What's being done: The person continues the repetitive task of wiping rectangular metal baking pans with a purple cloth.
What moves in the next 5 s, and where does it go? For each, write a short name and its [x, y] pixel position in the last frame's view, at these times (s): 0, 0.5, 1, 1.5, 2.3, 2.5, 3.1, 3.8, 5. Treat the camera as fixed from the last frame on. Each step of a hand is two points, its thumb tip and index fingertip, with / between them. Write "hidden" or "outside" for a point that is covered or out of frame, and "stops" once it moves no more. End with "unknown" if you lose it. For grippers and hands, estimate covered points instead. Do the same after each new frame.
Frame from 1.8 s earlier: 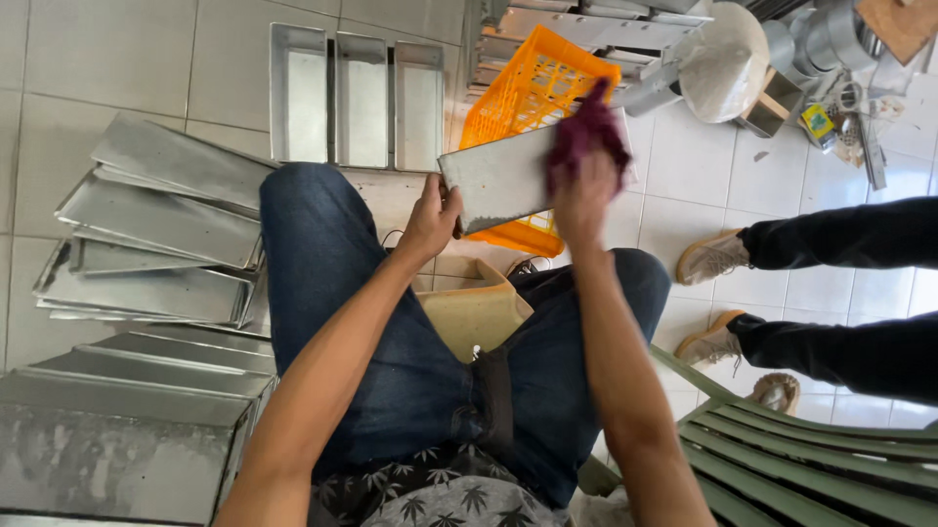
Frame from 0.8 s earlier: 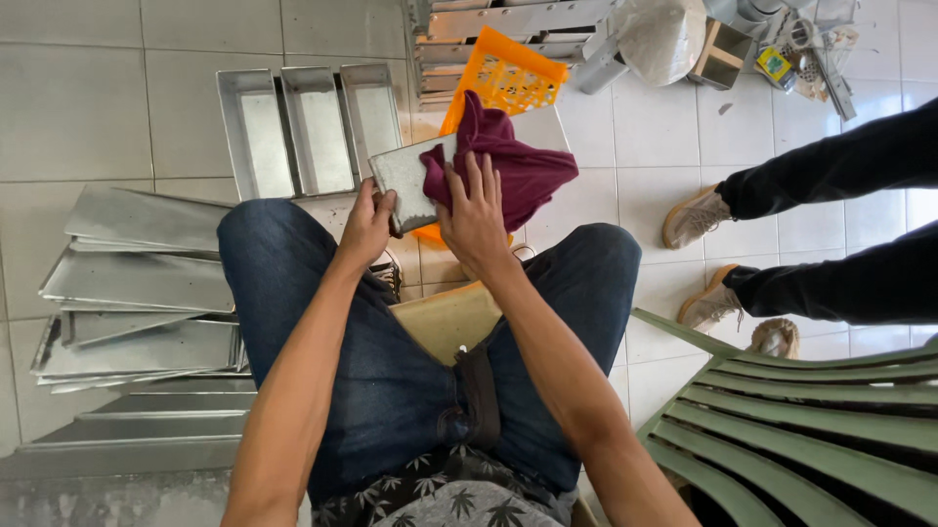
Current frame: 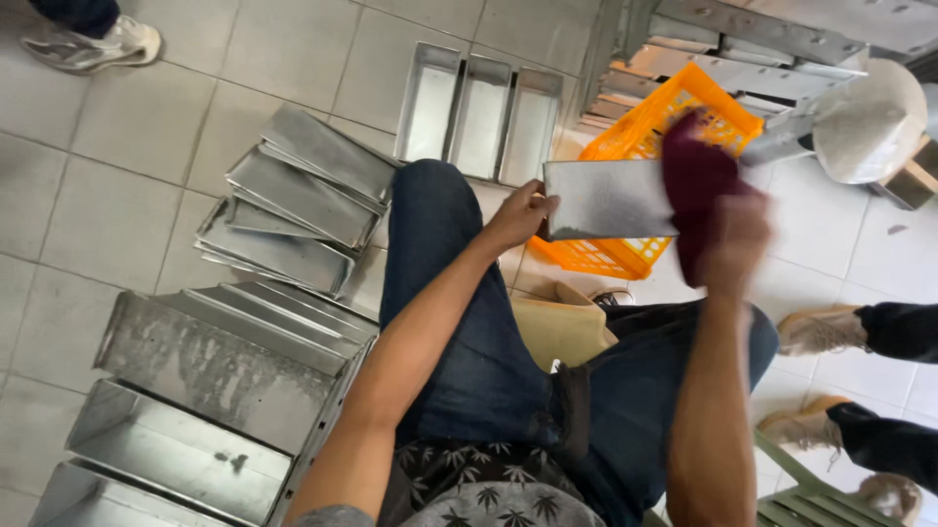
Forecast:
shallow rectangular metal pan: [642, 199] [640, 200] [645, 204] [645, 196] [649, 218] [640, 224] [638, 220] [673, 200] [649, 200]
purple cloth: [703, 183] [674, 180] [686, 193] [807, 245] [629, 196] [622, 196] [710, 183] [831, 228] [627, 189]
left hand: [563, 201]/[559, 206] [559, 204]/[551, 215] [565, 203]/[559, 203] [558, 203]/[557, 198] [558, 215]/[555, 211] [556, 215]/[555, 210] [559, 220]/[558, 211] [585, 231]/[592, 232] [571, 231]/[561, 223]
right hand: [738, 220]/[736, 195] [648, 197]/[664, 172] [651, 216]/[662, 204] [865, 252]/[858, 246] [565, 209]/[562, 187] [574, 182]/[578, 161] [678, 191]/[692, 172] [810, 238]/[846, 224] [617, 217]/[623, 171]

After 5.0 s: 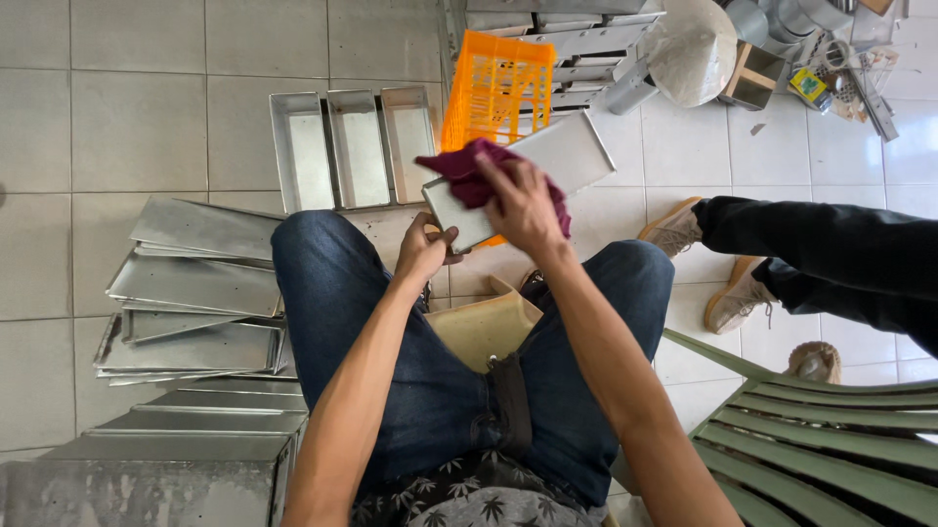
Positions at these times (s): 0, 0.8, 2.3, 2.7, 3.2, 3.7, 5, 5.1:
shallow rectangular metal pan: [519, 180] [519, 177] [514, 180] [505, 175] [495, 134] [496, 155] [491, 177] [490, 181]
purple cloth: [491, 179] [473, 184] [476, 186] [596, 124] [545, 184] [500, 222] [612, 156] [556, 156]
left hand: [460, 232]/[451, 226] [459, 232]/[448, 227] [453, 233]/[443, 228] [445, 229]/[438, 220] [429, 210]/[422, 201] [430, 210]/[422, 204] [433, 238]/[418, 236] [431, 236]/[418, 235]
right hand: [494, 205]/[479, 164] [423, 201]/[425, 187] [446, 191]/[435, 172] [612, 115]/[606, 93] [564, 182]/[567, 178] [496, 208]/[499, 204] [615, 162]/[621, 156] [554, 172]/[562, 156]

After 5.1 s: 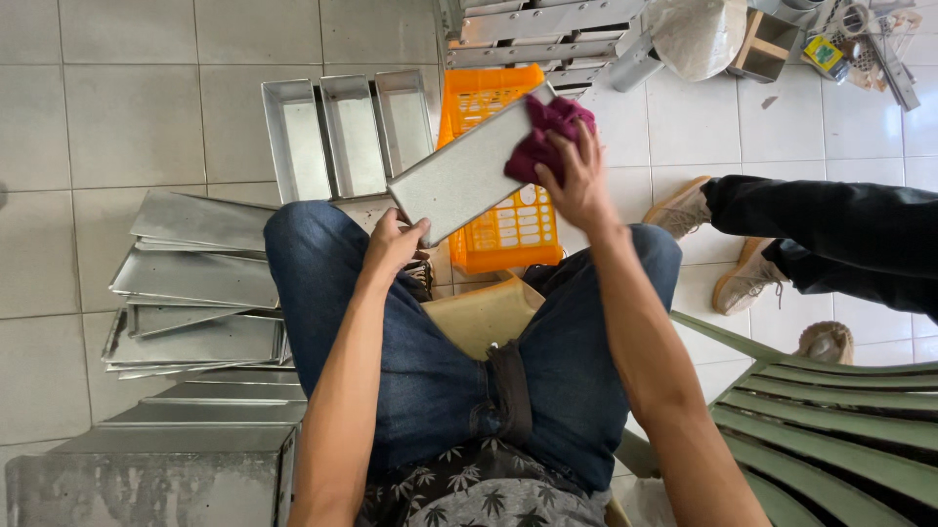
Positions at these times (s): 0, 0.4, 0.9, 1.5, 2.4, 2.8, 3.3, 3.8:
purple cloth: [550, 138] [539, 162] [661, 111] [520, 175] [469, 198] [510, 183] [516, 178] [498, 184]
left hand: [426, 225]/[412, 224] [434, 228]/[422, 228] [431, 223]/[418, 224] [440, 224]/[428, 226] stops
right hand: [549, 154]/[557, 137] [512, 194]/[513, 183] [650, 135]/[661, 124] [483, 209]/[489, 201] [441, 238]/[446, 230] [479, 225]/[479, 216] [490, 220]/[491, 207] [470, 219]/[473, 211]

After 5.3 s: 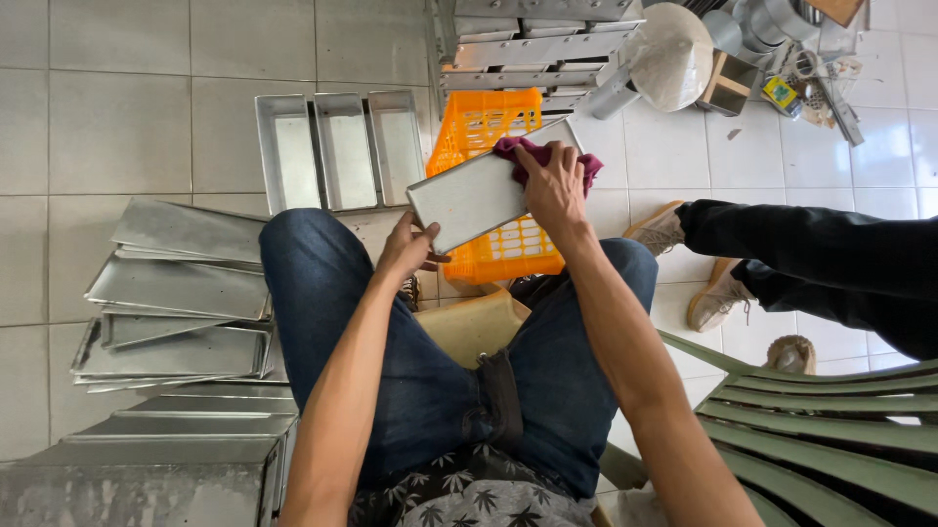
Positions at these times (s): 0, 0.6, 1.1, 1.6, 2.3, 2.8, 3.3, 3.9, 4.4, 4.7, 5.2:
shallow rectangular metal pan: [500, 184] [508, 197] [507, 196] [507, 196] [510, 195] [515, 196] stops
purple cloth: [545, 162] [556, 186] [578, 194] [576, 190] [531, 200] [518, 209] [489, 230] [512, 214] [474, 227] [471, 226] [488, 219]
left hand: [442, 231]/[435, 233] [448, 234]/[438, 235] [446, 235]/[439, 238] [447, 239]/[440, 240] [449, 240]/[436, 241] [453, 239]/[440, 242] [458, 241]/[452, 242] [452, 231]/[445, 231] [452, 233]/[447, 235] stops
right hand: [535, 182]/[519, 156] [545, 205]/[524, 177] [580, 190]/[582, 148] [577, 182]/[577, 147] [511, 215]/[511, 172] [486, 228]/[472, 200] [489, 223]/[460, 216] [526, 234]/[494, 233] [491, 246]/[465, 255] [489, 245]/[462, 251] [501, 243]/[479, 253]

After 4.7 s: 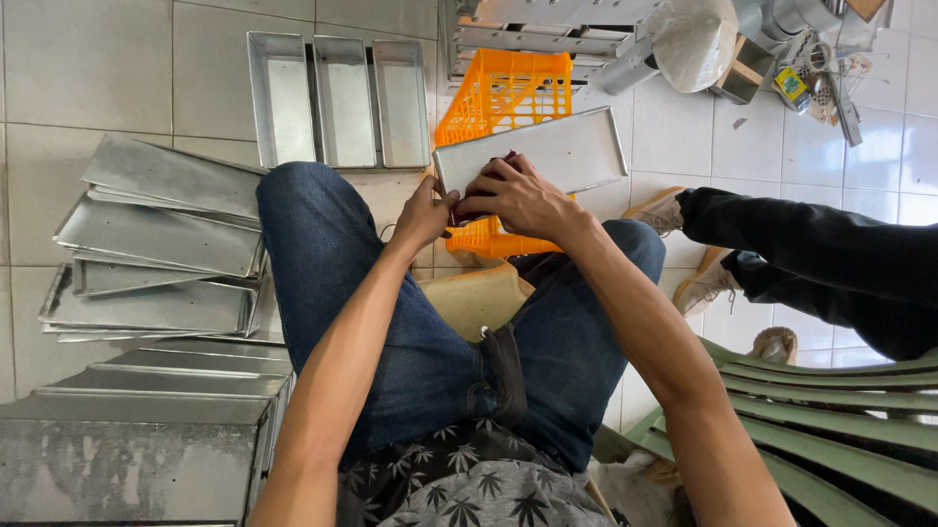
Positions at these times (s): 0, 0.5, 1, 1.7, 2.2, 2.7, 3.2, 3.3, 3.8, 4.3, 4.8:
shallow rectangular metal pan: [531, 164] [533, 163] [532, 164] [515, 157] [513, 163] [504, 166] [514, 166] stops
purple cloth: [482, 193] [499, 187] [562, 186] [634, 151] [584, 158] [583, 161] [549, 152] [547, 151] [553, 158] stops
left hand: [458, 200]/[451, 203] [460, 200]/[453, 205] [458, 200]/[451, 203] [435, 189]/[433, 192] [437, 198]/[425, 197] [431, 203]/[420, 204] [442, 209]/[427, 212] [441, 208]/[426, 211] [444, 211]/[429, 214] stops
right hand: [499, 215]/[471, 219] [511, 214]/[487, 223] [561, 194]/[541, 209] [627, 164]/[617, 162] [574, 141]/[593, 125] [588, 126]/[596, 135] [536, 173]/[556, 134] [537, 171]/[552, 130] [558, 160]/[591, 131] [557, 153]/[592, 122] [573, 146]/[582, 120]

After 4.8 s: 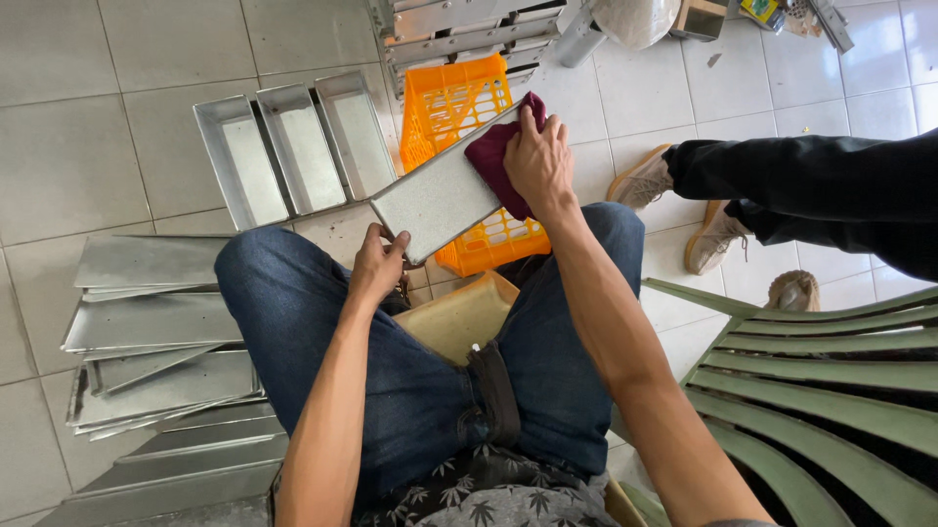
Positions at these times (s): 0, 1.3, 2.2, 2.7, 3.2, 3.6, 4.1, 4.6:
shallow rectangular metal pan: [467, 183] [469, 180] [468, 185] [474, 191] [462, 185] [463, 194] [521, 125] [480, 170]
purple cloth: [506, 158] [511, 160] [509, 162] [521, 181] [584, 167] [520, 137] [613, 122] [563, 126]
left hand: [409, 244]/[398, 246] [412, 244]/[401, 247] [416, 229]/[395, 221] [416, 233]/[393, 228] [410, 230]/[385, 220] [410, 231]/[391, 224] [366, 205]/[365, 192] [408, 218]/[394, 203]
right hand: [521, 144]/[525, 115] [528, 147]/[539, 107] [526, 135]/[525, 102] [549, 165]/[547, 140] [606, 129]/[616, 137] [513, 129]/[527, 108] [624, 100]/[607, 116] [588, 115]/[593, 111]

